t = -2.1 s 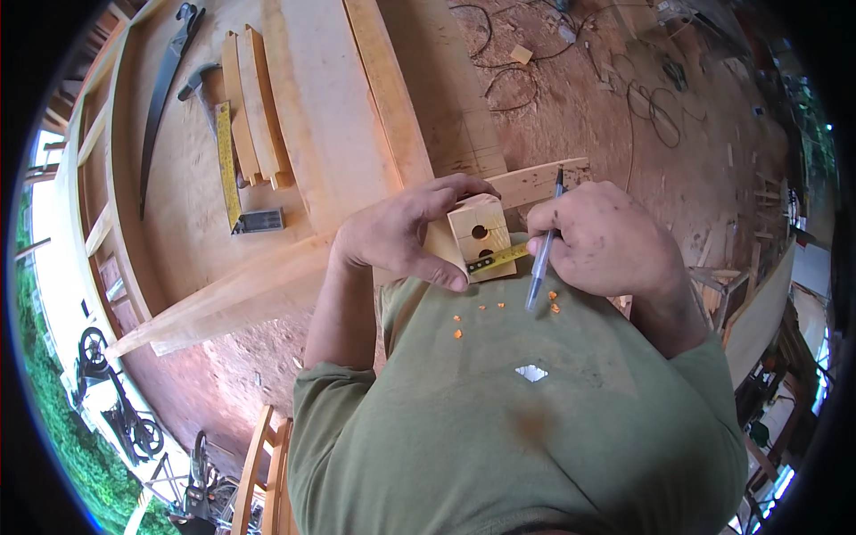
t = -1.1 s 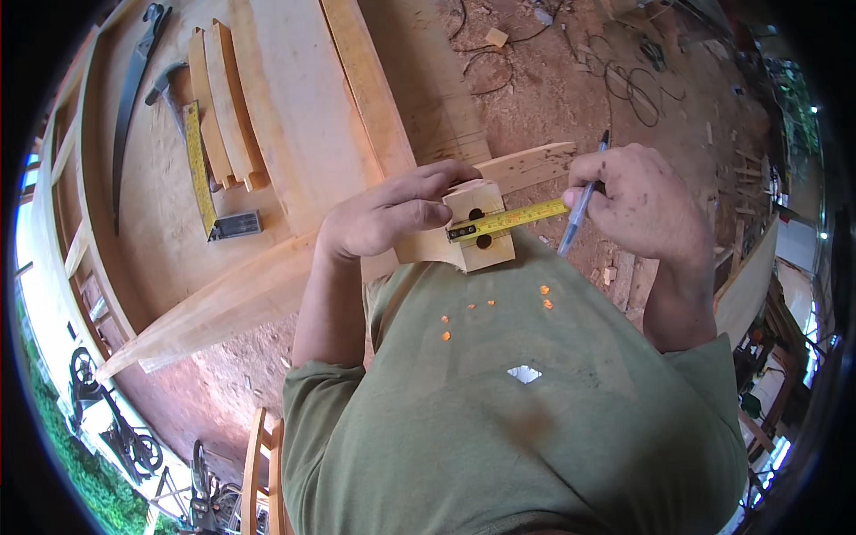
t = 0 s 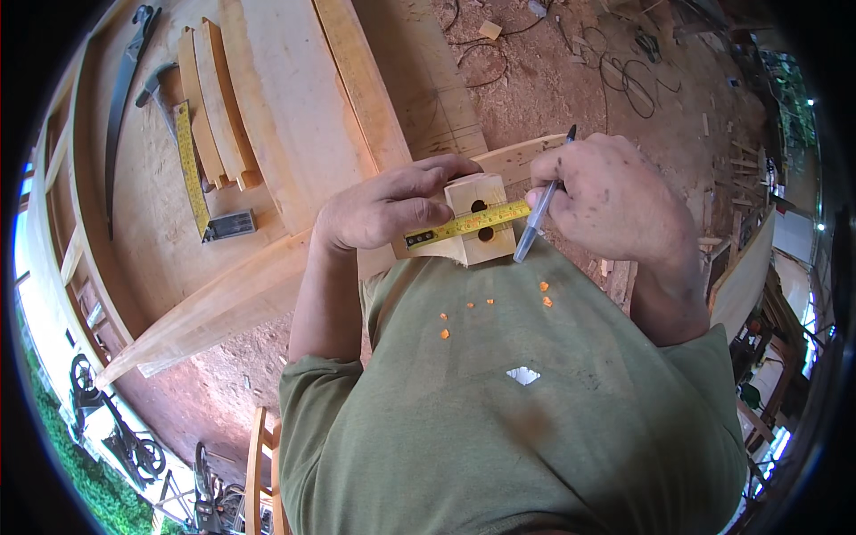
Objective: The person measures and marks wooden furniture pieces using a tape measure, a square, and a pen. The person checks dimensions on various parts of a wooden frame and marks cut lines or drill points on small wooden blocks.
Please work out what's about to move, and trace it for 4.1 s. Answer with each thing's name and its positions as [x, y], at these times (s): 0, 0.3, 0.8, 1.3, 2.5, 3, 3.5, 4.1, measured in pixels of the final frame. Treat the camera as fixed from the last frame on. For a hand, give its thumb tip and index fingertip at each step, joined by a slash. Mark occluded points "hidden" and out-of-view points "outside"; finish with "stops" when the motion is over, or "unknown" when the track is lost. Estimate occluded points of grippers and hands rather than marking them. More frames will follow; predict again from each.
left hand: [442, 223]/[479, 176] [437, 221]/[475, 174] [438, 224]/[476, 170] [443, 222]/[474, 187] [442, 224]/[474, 184] [440, 219]/[464, 204] [439, 219]/[458, 208] [437, 221]/[470, 179]

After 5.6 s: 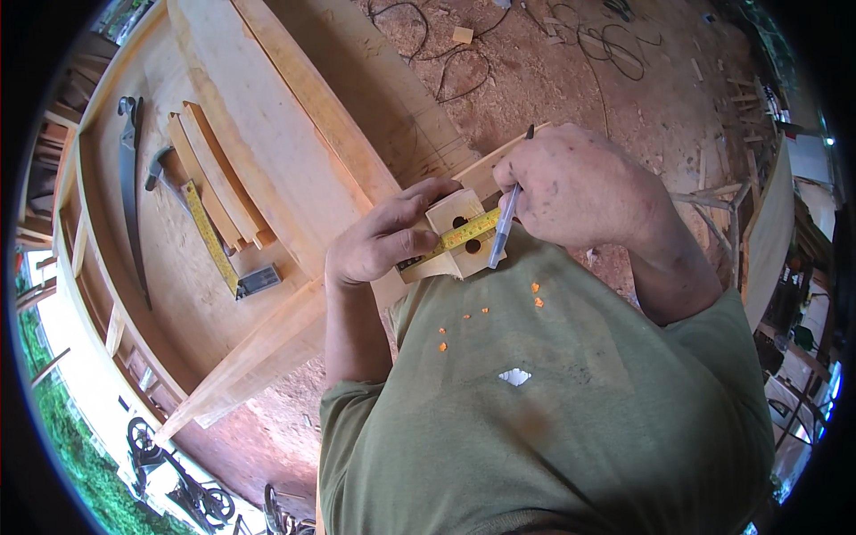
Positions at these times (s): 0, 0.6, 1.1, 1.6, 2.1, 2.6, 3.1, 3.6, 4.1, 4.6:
left hand: [429, 250]/[459, 191] [432, 245]/[463, 196] [428, 249]/[459, 192] [426, 246]/[457, 192] [430, 244]/[463, 198] [428, 244]/[459, 191] [436, 241]/[464, 209] [437, 240]/[460, 221] [438, 242]/[460, 220] [431, 246]/[460, 196]

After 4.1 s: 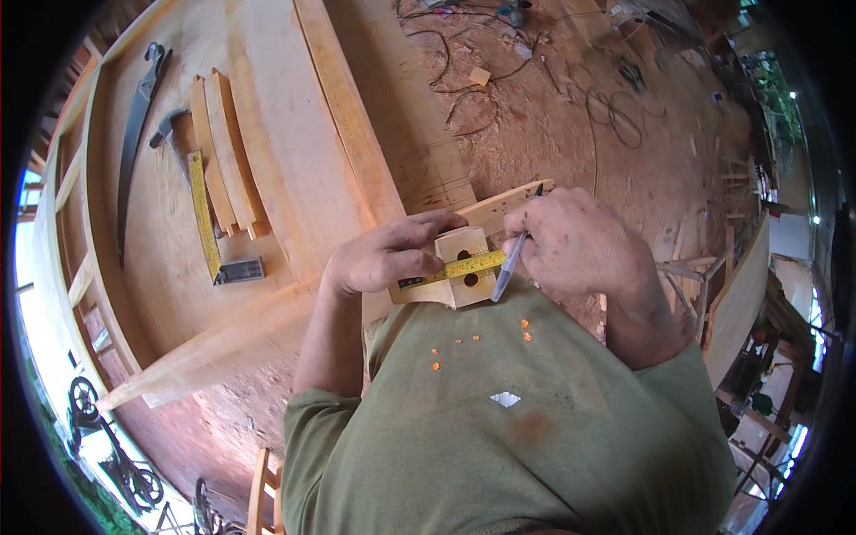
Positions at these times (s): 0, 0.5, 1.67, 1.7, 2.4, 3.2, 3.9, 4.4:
left hand: [436, 270]/[457, 253] [428, 272]/[460, 231] [427, 272]/[455, 240] [428, 271]/[450, 253] [431, 270]/[456, 253] [427, 272]/[460, 227] stops

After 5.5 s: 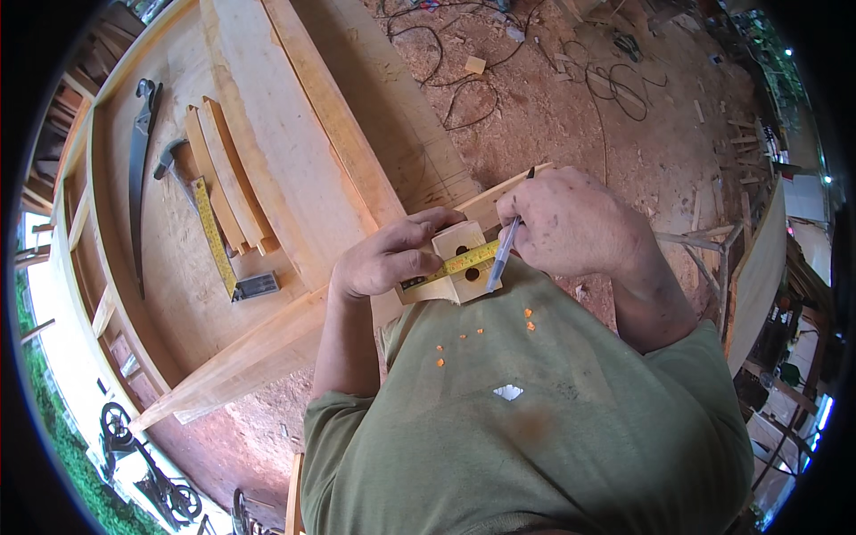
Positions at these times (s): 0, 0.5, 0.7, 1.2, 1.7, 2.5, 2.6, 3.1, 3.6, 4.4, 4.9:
wooden block with two drilled holes: [459, 263] [458, 264] [458, 264] [459, 264] [458, 264] [456, 265] [458, 263] [455, 249] [242, 170] [223, 223] hidden
tape measure with yellow blade: [481, 253] [481, 253] [482, 252] [481, 252] [482, 252] [480, 255] [484, 253] [556, 167] [570, 206] [282, 183] [358, 154]
clear pen with black tip: [508, 235] [508, 236] [507, 235] [508, 236] [509, 236] [509, 236] [511, 236] [549, 195] [563, 215] [596, 256] hidden
left hand: [433, 268]/[460, 241] [430, 271]/[463, 221] [432, 272]/[464, 222] [431, 270]/[463, 221] [432, 271]/[463, 224] [429, 269]/[460, 225] [432, 266]/[458, 230] [451, 284]/[427, 208] [285, 155]/[255, 162] [290, 175]/[270, 191] [551, 81]/[535, 86]
right hand: [529, 231]/[524, 231] [525, 231]/[524, 231] [520, 234]/[521, 230] [513, 236]/[518, 225] [529, 229]/[522, 228] [528, 229]/[516, 232] [524, 230]/[515, 230] [535, 187]/[529, 191] [537, 210]/[537, 214] [592, 236]/[592, 244] [610, 223]/[602, 227]

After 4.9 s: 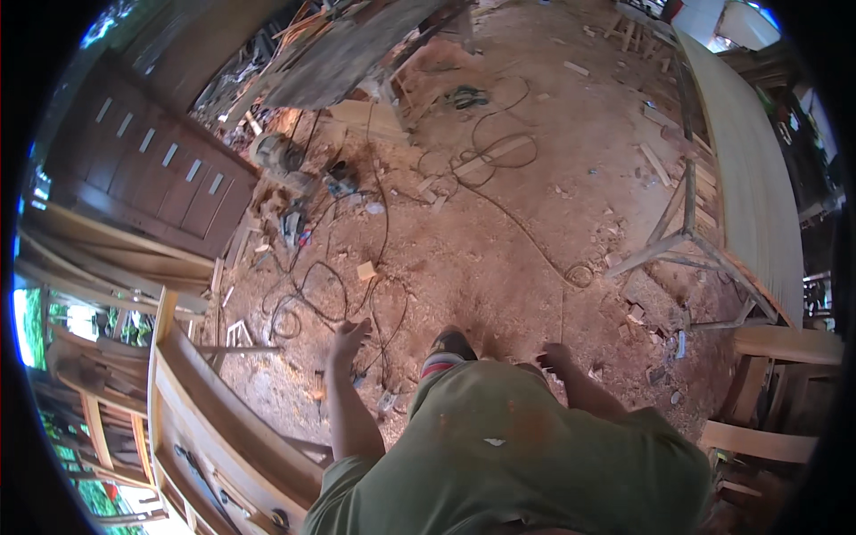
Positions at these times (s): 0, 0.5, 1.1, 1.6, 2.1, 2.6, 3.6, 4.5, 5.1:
left hand: [364, 326]/[363, 333] [410, 264]/[413, 269] [372, 165]/[377, 167] [425, 137]/[428, 143] [406, 98]/[406, 105] [432, 54]/[433, 58] [422, 99]/[419, 104] [373, 89]/[361, 96] [528, 171]/[534, 177]
right hand: [540, 344]/[538, 351] [530, 240]/[530, 241] [456, 43]/[455, 48] [428, 18]/[430, 19] [483, 73]/[486, 78] [535, 71]/[533, 78] [545, 121]/[546, 130] [426, 10]/[426, 4] [396, 106]/[399, 108]

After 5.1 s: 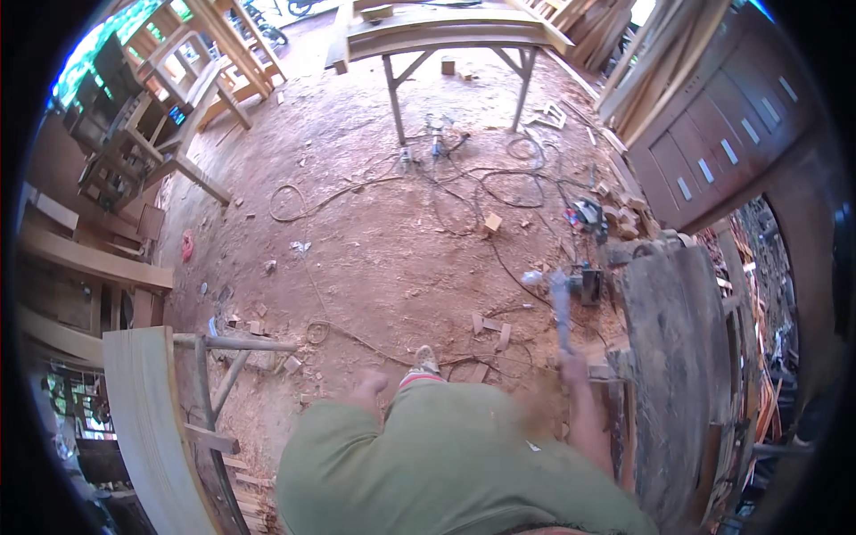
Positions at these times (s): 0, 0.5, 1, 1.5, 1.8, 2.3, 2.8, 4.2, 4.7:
clear pen with black tip: hidden [442, 302] [429, 221] [418, 160] [414, 131] [363, 58] [376, 48] [378, 72] [374, 74]
flat steel ruler: [560, 314] [431, 286] [381, 220] [340, 164] [321, 137] [343, 171] [360, 166] [332, 69] [333, 69]
left hand: [384, 374]/[380, 377] [424, 308]/[426, 311] [362, 241]/[360, 251] [360, 190]/[357, 200] [334, 124]/[327, 139] [360, 160]/[355, 168] [367, 158]/[365, 166] [347, 70]/[331, 72] [351, 71]/[333, 72]
right hand: [560, 351]/[556, 354] [440, 296]/[441, 293] [434, 210]/[440, 213] [416, 191]/[420, 196] [411, 129]/[414, 131] [355, 59]/[353, 59] [368, 42]/[363, 48] [368, 69]/[370, 61] [365, 72]/[367, 63]

